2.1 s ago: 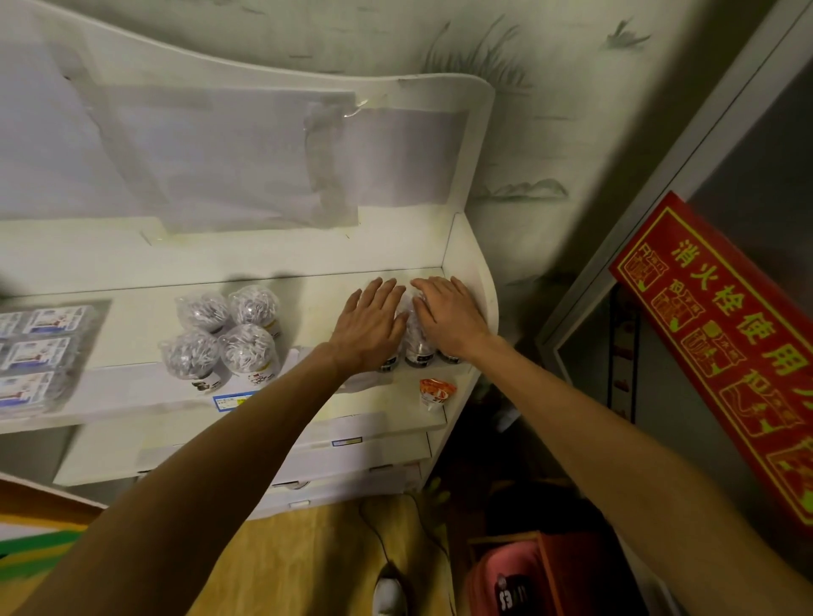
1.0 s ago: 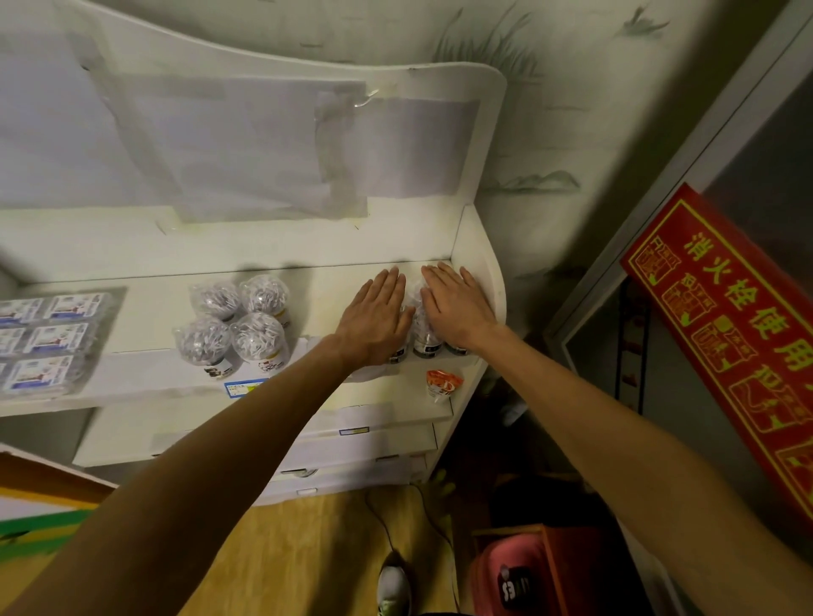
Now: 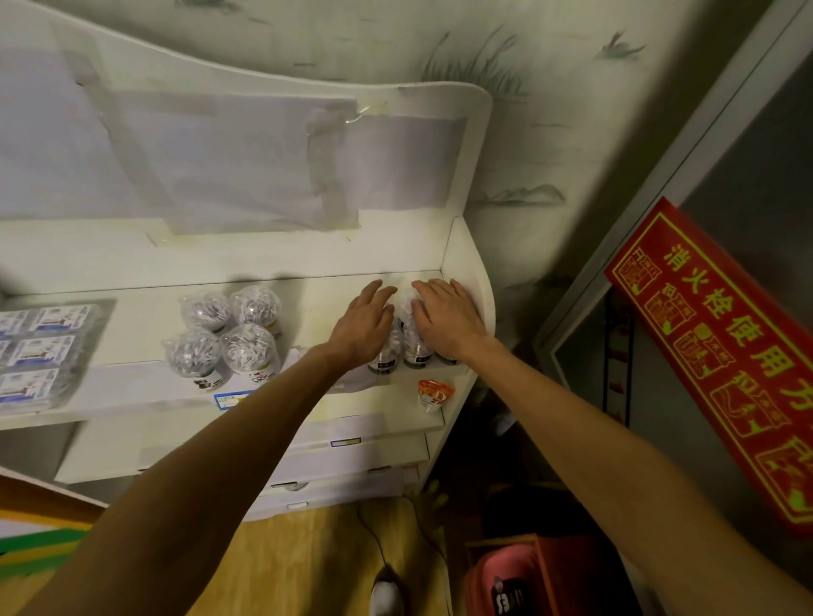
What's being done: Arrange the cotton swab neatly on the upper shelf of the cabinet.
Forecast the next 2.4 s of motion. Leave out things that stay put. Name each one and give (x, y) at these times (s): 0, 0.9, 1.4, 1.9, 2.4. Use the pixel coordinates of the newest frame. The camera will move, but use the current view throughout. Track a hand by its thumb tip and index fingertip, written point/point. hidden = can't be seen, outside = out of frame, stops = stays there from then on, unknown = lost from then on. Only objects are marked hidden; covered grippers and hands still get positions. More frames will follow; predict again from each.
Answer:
left hand: (390, 304)/(392, 287) (393, 300)/(385, 275) (399, 314)/(387, 280) (393, 316)/(381, 284) (395, 328)/(381, 291)

